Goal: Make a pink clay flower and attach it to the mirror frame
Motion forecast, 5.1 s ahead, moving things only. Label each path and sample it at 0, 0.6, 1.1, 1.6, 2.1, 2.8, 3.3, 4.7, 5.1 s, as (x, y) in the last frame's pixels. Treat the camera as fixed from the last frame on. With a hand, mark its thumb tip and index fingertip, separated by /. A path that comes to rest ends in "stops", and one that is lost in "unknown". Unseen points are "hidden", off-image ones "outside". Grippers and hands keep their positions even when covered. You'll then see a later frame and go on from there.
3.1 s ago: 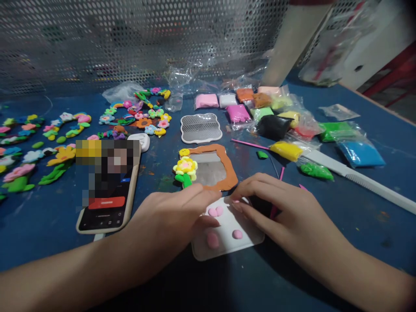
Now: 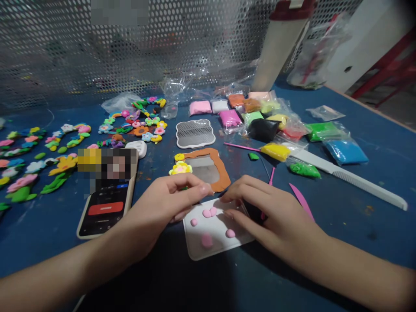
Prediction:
pink clay petal: hidden (231, 209) (231, 211) (229, 213) (228, 214) (227, 212) (228, 210) (220, 205) (221, 205)
left hand: (215, 188)/(208, 202) (221, 193)/(221, 237) (232, 209)/(217, 247) (236, 208)/(226, 226) (237, 220)/(238, 225) (202, 218)/(198, 219) (205, 219)/(201, 219) (207, 216)/(208, 206) (207, 214)/(210, 199)
right hand: (229, 208)/(224, 211) (229, 216)/(224, 207) (230, 212)/(222, 207) (232, 210)/(220, 199) (234, 214)/(226, 212) (231, 210)/(222, 214) (232, 207)/(221, 210) (224, 203)/(215, 203) (226, 205)/(220, 207)

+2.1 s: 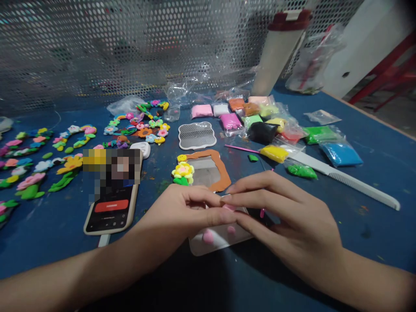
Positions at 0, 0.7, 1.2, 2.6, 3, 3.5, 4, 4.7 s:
pink clay petal: (229, 208) (228, 208) (228, 207) (221, 203) (222, 203) (221, 202) hidden hidden
pink clay petal: (231, 230) (231, 230) (231, 230) (231, 230) (231, 230) (231, 230) (239, 213) (248, 212)
left hand: (238, 214)/(238, 218) (204, 215)/(200, 216) (207, 215)/(203, 216) (208, 214)/(210, 204) (209, 212)/(211, 198) (204, 199)/(201, 211) (203, 198)/(204, 205) (224, 216)/(232, 222)
right hand: (234, 209)/(227, 206) (231, 207)/(223, 211) (232, 204)/(222, 207) (225, 201)/(216, 200) (227, 203)/(221, 205) (240, 211)/(237, 218) (240, 211)/(235, 219) (250, 213)/(244, 216)

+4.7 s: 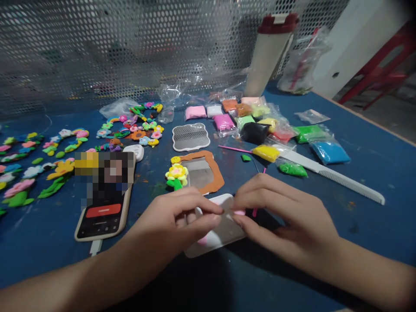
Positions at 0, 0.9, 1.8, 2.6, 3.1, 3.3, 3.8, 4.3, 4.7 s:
pink clay petal: (239, 212) hidden (238, 201) (222, 214) (224, 212) (226, 209) (226, 206) (215, 215) (214, 213)
left hand: (214, 218)/(221, 223) (236, 204)/(226, 226) (220, 182)/(226, 204) (206, 215)/(199, 211) (206, 218)/(201, 217) (210, 220)/(201, 213) (204, 217)/(195, 216) (197, 217)/(190, 213) (200, 215)/(193, 209)
right hand: (239, 213)/(232, 217) (237, 212)/(230, 197) (239, 203)/(233, 199) (224, 216)/(221, 220) (224, 212)/(222, 218) (228, 208)/(223, 212) (230, 205)/(227, 209) (221, 214)/(221, 221) (218, 213)/(220, 219)

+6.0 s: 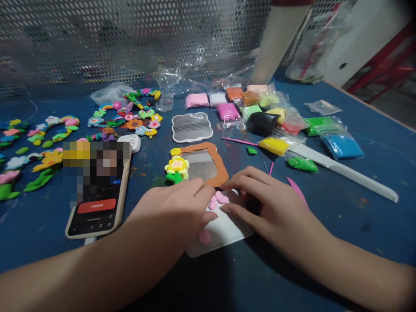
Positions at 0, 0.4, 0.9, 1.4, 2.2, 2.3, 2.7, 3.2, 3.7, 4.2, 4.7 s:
pink clay petal: hidden hidden hidden hidden hidden hidden (248, 205) (245, 210) (242, 214) (240, 211) (238, 208)
left hand: (203, 212)/(205, 204) (208, 208)/(202, 208) (203, 210)/(202, 214) (185, 215)/(179, 217) (236, 218)/(240, 222) (236, 218)/(244, 224) (234, 218)/(240, 218) (244, 215)/(242, 214) (228, 220)/(240, 216) (233, 216)/(242, 224) (235, 213)/(241, 214)
right hand: (229, 200)/(222, 197) (227, 198)/(220, 199) (226, 203)/(222, 207) (230, 204)/(220, 194) (246, 222)/(232, 219) (246, 220)/(235, 223) (247, 208)/(248, 211) (246, 215)/(241, 216) (247, 218)/(247, 206) (258, 219)/(240, 216) (245, 205)/(240, 210)

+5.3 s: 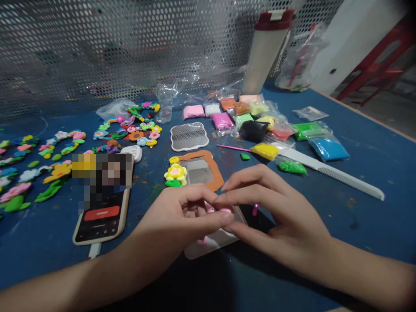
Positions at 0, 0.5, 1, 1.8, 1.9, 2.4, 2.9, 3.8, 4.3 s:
pink clay flower: (210, 208) (210, 208) (210, 208) (210, 208) (199, 209) (209, 208) (214, 202) (211, 210) (211, 205)
pink clay petal: (226, 211) (225, 206) (230, 206) (215, 216) hidden hidden hidden hidden hidden
left hand: (236, 213)/(230, 217) (230, 213)/(228, 218) (211, 185)/(231, 207) (189, 213)/(199, 206) (187, 210)/(197, 204) (209, 219)/(209, 201) (204, 211)/(212, 206) (203, 216)/(215, 217) (207, 209)/(212, 211)
right hand: (228, 221)/(217, 205) (230, 217)/(221, 204) (233, 206)/(222, 202) (214, 222)/(216, 218) (215, 224)/(215, 214) (227, 216)/(227, 217) (219, 217)/(218, 216) (226, 216)/(223, 218) (228, 215)/(224, 219)

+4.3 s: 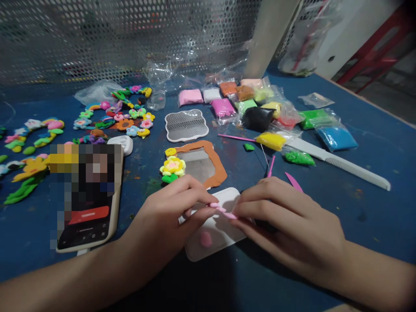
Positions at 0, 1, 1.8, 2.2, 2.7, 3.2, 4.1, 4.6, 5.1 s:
pink clay flower: (222, 211) (222, 207) (224, 219) (225, 207) (219, 207) (210, 193) (215, 210) stops
left hand: (212, 208)/(217, 211) (221, 210)/(222, 215) (216, 225)/(230, 223) (219, 220)/(220, 183) (224, 206)/(217, 215) (215, 200)/(213, 197) (209, 252)/(194, 257) (195, 216)/(200, 223) (201, 229)/(199, 239)
right hand: (238, 217)/(233, 222) (229, 211)/(233, 216) (239, 201)/(230, 200) (236, 205)/(236, 197) (223, 203)/(223, 199) (218, 189)/(215, 193) (229, 192)/(229, 210) (304, 154)/(312, 167) (307, 188)/(310, 199)

